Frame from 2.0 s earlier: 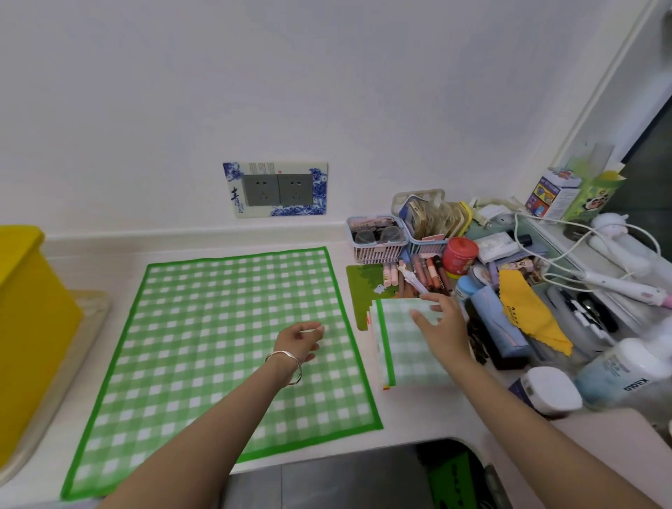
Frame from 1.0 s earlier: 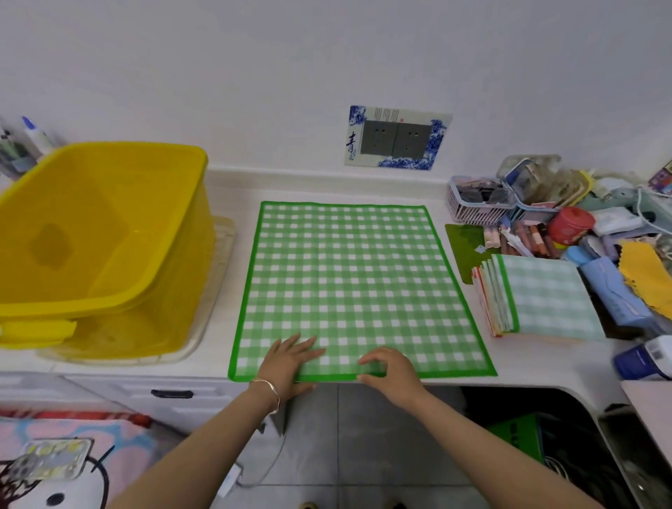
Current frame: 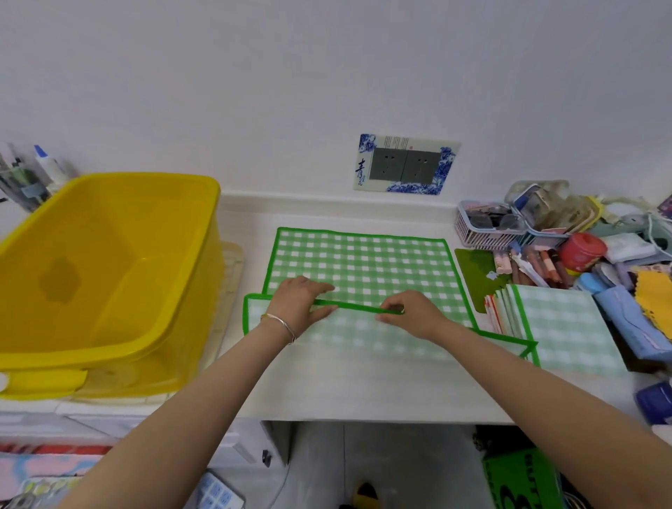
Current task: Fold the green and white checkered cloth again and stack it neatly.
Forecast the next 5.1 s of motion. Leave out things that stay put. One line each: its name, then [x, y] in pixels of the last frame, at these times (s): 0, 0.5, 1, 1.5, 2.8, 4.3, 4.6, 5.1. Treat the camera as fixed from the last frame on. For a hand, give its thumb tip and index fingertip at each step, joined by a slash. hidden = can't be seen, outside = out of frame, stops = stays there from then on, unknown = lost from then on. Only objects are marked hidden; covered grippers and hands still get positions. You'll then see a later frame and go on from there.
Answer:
green and white checkered cloth: [368, 294] [368, 291] [363, 283] [368, 284] [368, 284] [371, 311] stops
left hand: [335, 303]/[331, 286] [356, 312]/[346, 294] [360, 315]/[352, 292] [355, 311]/[344, 300] [345, 312]/[343, 294] [335, 376]/[352, 339] [330, 378]/[336, 369] [341, 342]/[316, 339]
right hand: [375, 316]/[380, 320] [363, 278]/[364, 277] [366, 282]/[366, 271] [360, 316]/[358, 305] [367, 315]/[369, 300] [411, 376]/[399, 366] [436, 402]/[410, 368] [417, 352]/[446, 346]

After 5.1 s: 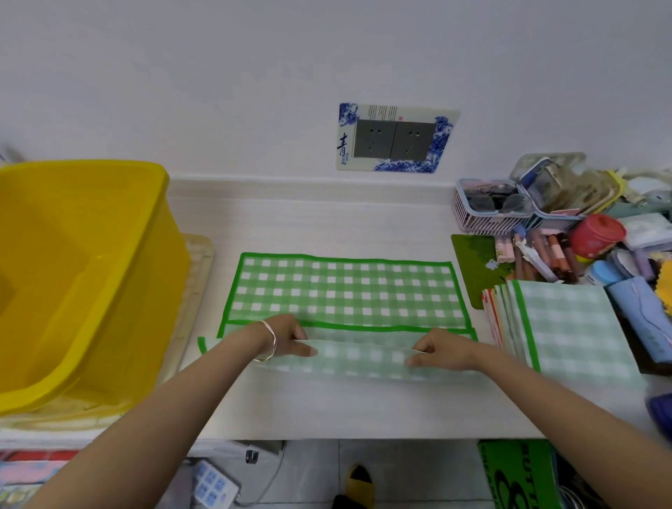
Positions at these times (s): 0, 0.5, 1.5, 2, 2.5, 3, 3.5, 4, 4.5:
green and white checkered cloth: [346, 320] [350, 292] [345, 291] [345, 291] [345, 291] [345, 291] [345, 291] [343, 286] [349, 291]
left hand: [316, 351]/[285, 351] [323, 269]/[315, 254] [326, 303]/[322, 292] [329, 306]/[324, 290] [327, 305]/[320, 291] [338, 304]/[327, 298] [287, 310]/[268, 286] [338, 282]/[335, 271] [326, 299]/[321, 300]
right hand: [402, 362]/[434, 356] [394, 273]/[406, 275] [339, 300]/[340, 289] [394, 298]/[395, 278] [402, 293]/[402, 275] [354, 295]/[355, 281] [353, 292]/[354, 275] [343, 299]/[340, 298] [374, 297]/[367, 311]

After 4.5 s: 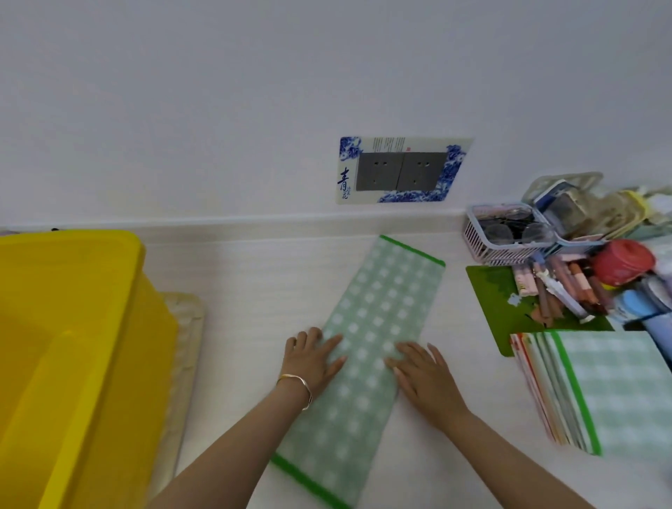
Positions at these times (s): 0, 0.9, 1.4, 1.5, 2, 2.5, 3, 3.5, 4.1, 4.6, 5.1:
green and white checkered cloth: [365, 352] [377, 379] [379, 374] [380, 381] [381, 384] [372, 337] [372, 334] [371, 332] [371, 332] [371, 332] [378, 358]
left hand: [341, 362]/[333, 358] outside/[344, 415] [350, 507]/[351, 415] [343, 467]/[357, 411] [326, 442]/[354, 412] [330, 395]/[328, 401] [347, 382]/[338, 353] [378, 393]/[355, 350] [359, 392]/[342, 354] [368, 406]/[342, 353] [333, 424]/[349, 380]
right hand: [397, 360]/[387, 370] [454, 433]/[418, 424] [425, 433]/[396, 415] [425, 440]/[399, 420] [431, 431]/[412, 408] [417, 382]/[426, 385] [412, 375]/[427, 375] [386, 381]/[390, 350] [414, 377]/[408, 342] [423, 391]/[410, 367] [438, 421]/[426, 405]

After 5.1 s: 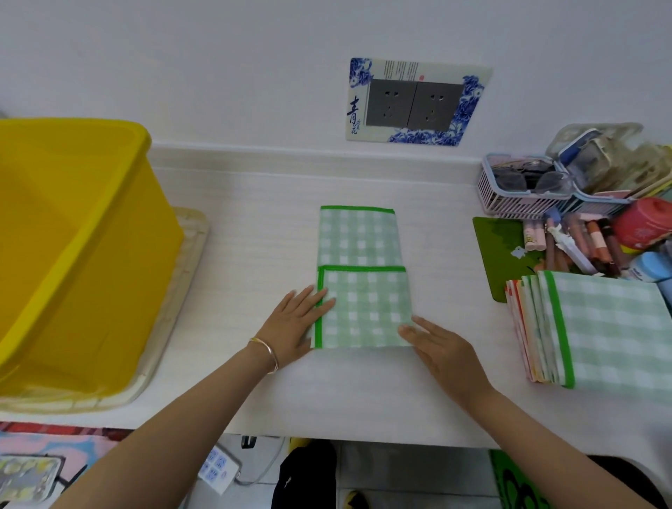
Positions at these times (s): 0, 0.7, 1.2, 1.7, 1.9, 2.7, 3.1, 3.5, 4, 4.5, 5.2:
green and white checkered cloth: [362, 279] [357, 325] [357, 297] [355, 275] [354, 275] [350, 271] [350, 271] [353, 273] [367, 271] [456, 228] [649, 337]
left hand: [311, 334]/[333, 299] [323, 371]/[342, 327] [303, 327]/[314, 308] [315, 304]/[309, 307] [319, 301]/[303, 284] [341, 298]/[330, 269] [341, 297]/[330, 270] [319, 273]/[298, 262] [331, 247]/[330, 263] [421, 180]/[422, 195] [577, 278]/[570, 277]
right hand: [414, 345]/[403, 328] [394, 364]/[379, 330] [396, 328]/[387, 319] [391, 294]/[402, 298] [391, 295]/[403, 298] [350, 297]/[355, 281] [386, 290]/[391, 267] [394, 274]/[413, 264] [395, 245]/[390, 258] [508, 189]/[499, 195] outside

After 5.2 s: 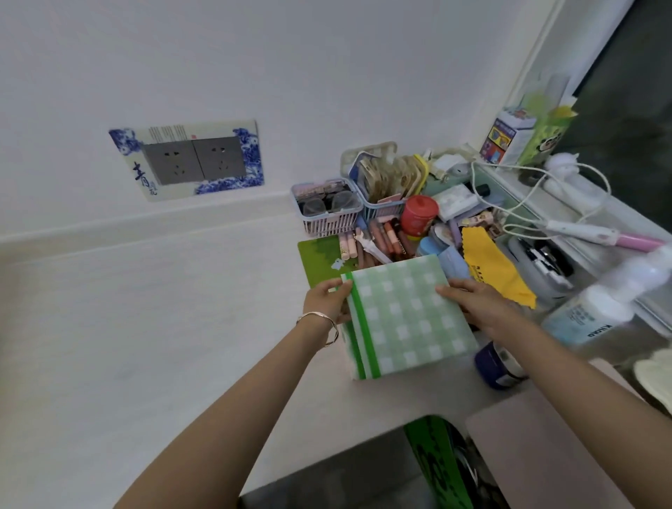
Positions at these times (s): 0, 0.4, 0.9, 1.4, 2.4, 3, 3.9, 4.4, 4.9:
green and white checkered cloth: [407, 315] [396, 318] [396, 320] [394, 320] [362, 313] outside outside outside outside
stack of folded checkered cloths: [399, 327] [399, 327] [399, 327] [392, 327] [362, 322] outside outside outside outside
left hand: [352, 283]/[349, 283] [347, 296]/[333, 286] [341, 300]/[329, 289] [356, 306]/[335, 335] [316, 291]/[329, 314] outside outside outside outside
right hand: [435, 288]/[436, 286] [422, 291]/[429, 288] [419, 296]/[426, 294] [413, 304]/[409, 313] [383, 294]/[370, 300] [2, 193]/[18, 214] outside outside outside

